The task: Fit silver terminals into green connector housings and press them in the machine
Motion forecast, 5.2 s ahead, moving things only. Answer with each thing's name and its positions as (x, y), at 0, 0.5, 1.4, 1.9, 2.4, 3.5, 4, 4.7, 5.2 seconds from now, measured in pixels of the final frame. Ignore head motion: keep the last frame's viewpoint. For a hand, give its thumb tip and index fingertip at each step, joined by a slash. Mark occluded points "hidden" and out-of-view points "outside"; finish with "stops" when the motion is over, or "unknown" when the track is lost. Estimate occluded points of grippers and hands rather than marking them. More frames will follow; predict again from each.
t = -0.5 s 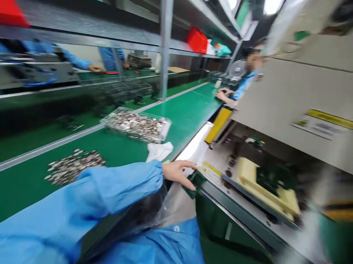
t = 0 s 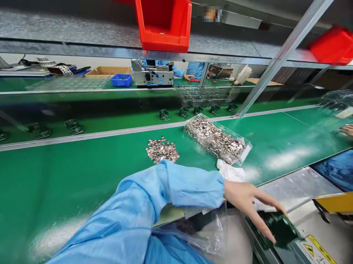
green connector housing: (277, 230) (144, 117) (153, 117) stops
green connector housing: (73, 127) (73, 127) (72, 123) (119, 150) (134, 161) (181, 197) (183, 204) (215, 198) (213, 195)
small silver terminal: hidden hidden (172, 146) (179, 167) (189, 201) hidden hidden hidden hidden
left hand: (271, 235)/(286, 218) (148, 120)/(142, 113) (78, 124)/(64, 119) (124, 159)/(116, 147) (135, 172)/(140, 151) (178, 201)/(181, 189) (180, 206)/(184, 195) (214, 198)/(209, 185) (211, 196)/(208, 184)

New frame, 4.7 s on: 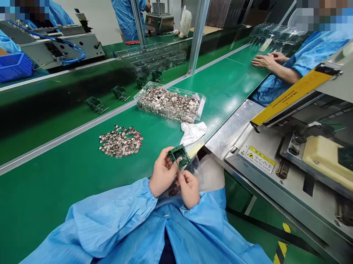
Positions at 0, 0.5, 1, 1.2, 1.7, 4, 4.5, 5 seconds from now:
green connector housing: hidden hidden outside outside outside (236, 170) (184, 135) (79, 110)
green connector housing: (181, 158) (179, 158) (182, 162) (184, 162) (240, 192) hidden hidden hidden
left hand: (182, 158)/(177, 149) (179, 158)/(175, 149) (179, 165)/(179, 153) (178, 166)/(179, 155) (226, 192)/(238, 172) (236, 178)/(244, 163) (168, 148)/(176, 125) (83, 115)/(59, 106)
right hand: (178, 171)/(176, 181) (182, 179)/(182, 184) (183, 162)/(182, 164) (182, 161)/(185, 166) (239, 207)/(247, 177) unknown

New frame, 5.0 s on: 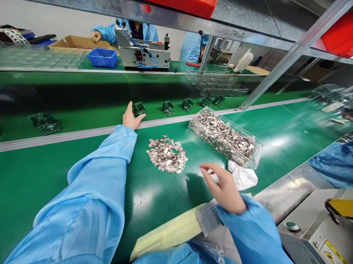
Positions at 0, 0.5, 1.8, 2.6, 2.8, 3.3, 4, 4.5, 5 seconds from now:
green connector housing: (138, 109) (148, 108) stops
green connector housing: (46, 123) (46, 123) (91, 118) (200, 213) (201, 217) (199, 218) (209, 232) (226, 219) (234, 202)
small silver terminal: hidden hidden (177, 155) (207, 220) hidden hidden hidden hidden hidden
left hand: (142, 116)/(130, 104) (77, 125)/(20, 112) (109, 127)/(91, 117) (206, 227)/(200, 198) (203, 229)/(202, 203) (195, 218)/(197, 202) (204, 231)/(208, 216) (229, 224)/(225, 207) (238, 208)/(228, 190)
right hand: (204, 171)/(200, 168) (170, 140)/(167, 138) (180, 154)/(175, 156) (211, 222)/(206, 222) (206, 219)/(205, 225) (205, 218)/(205, 224) (216, 234)/(216, 239) (244, 246)/(233, 241) (224, 225)/(215, 234)

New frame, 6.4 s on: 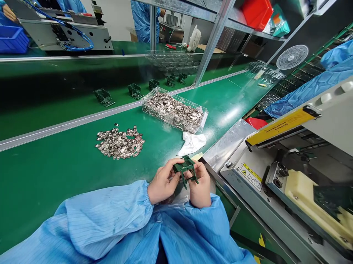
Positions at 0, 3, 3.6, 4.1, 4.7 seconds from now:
green connector housing: hidden outside outside (31, 161) (95, 177)
small silver terminal: hidden hidden (139, 127) (153, 183) (179, 184)
right hand: (186, 169)/(191, 171) (157, 135)/(158, 138) (138, 127)/(144, 128) (156, 186)/(155, 186) (182, 185)/(182, 186)

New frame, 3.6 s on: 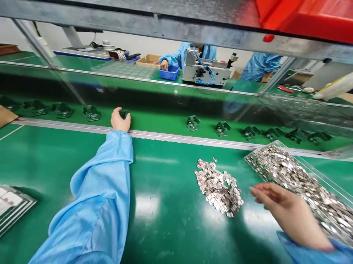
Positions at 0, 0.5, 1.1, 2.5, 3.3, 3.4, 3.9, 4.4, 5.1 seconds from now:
green connector housing: (124, 115) (196, 199) outside outside hidden hidden outside outside outside
small silver terminal: (250, 188) outside outside hidden hidden hidden hidden hidden hidden
left hand: (129, 115)/(119, 108) (183, 192)/(178, 169) (205, 248)/(202, 203) outside outside outside outside outside outside
right hand: (253, 192)/(254, 193) outside outside outside outside outside outside outside outside

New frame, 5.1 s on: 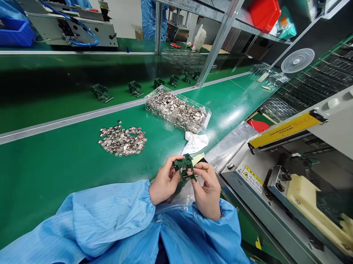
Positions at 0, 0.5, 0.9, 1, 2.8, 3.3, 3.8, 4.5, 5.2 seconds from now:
green connector housing: hidden (342, 210) (342, 210) (342, 210) (225, 176) (74, 93) (83, 95) stops
green connector housing: (185, 169) (188, 172) (235, 207) (280, 229) outside hidden hidden hidden hidden
green connector housing: hidden hidden hidden hidden hidden outside outside (43, 152) (103, 170)
small silver terminal: hidden hidden hidden hidden hidden hidden hidden (140, 134) (154, 183)
left hand: (183, 170)/(183, 159) (183, 175)/(186, 163) (214, 205)/(229, 180) (248, 210)/(266, 187) (220, 189)/(233, 169) (85, 98)/(65, 88) outside (43, 159)/(26, 150) (114, 183)/(107, 151)
right hand: (192, 173)/(189, 171) (188, 171)/(191, 174) (229, 222)/(237, 191) (280, 245)/(294, 212) unknown

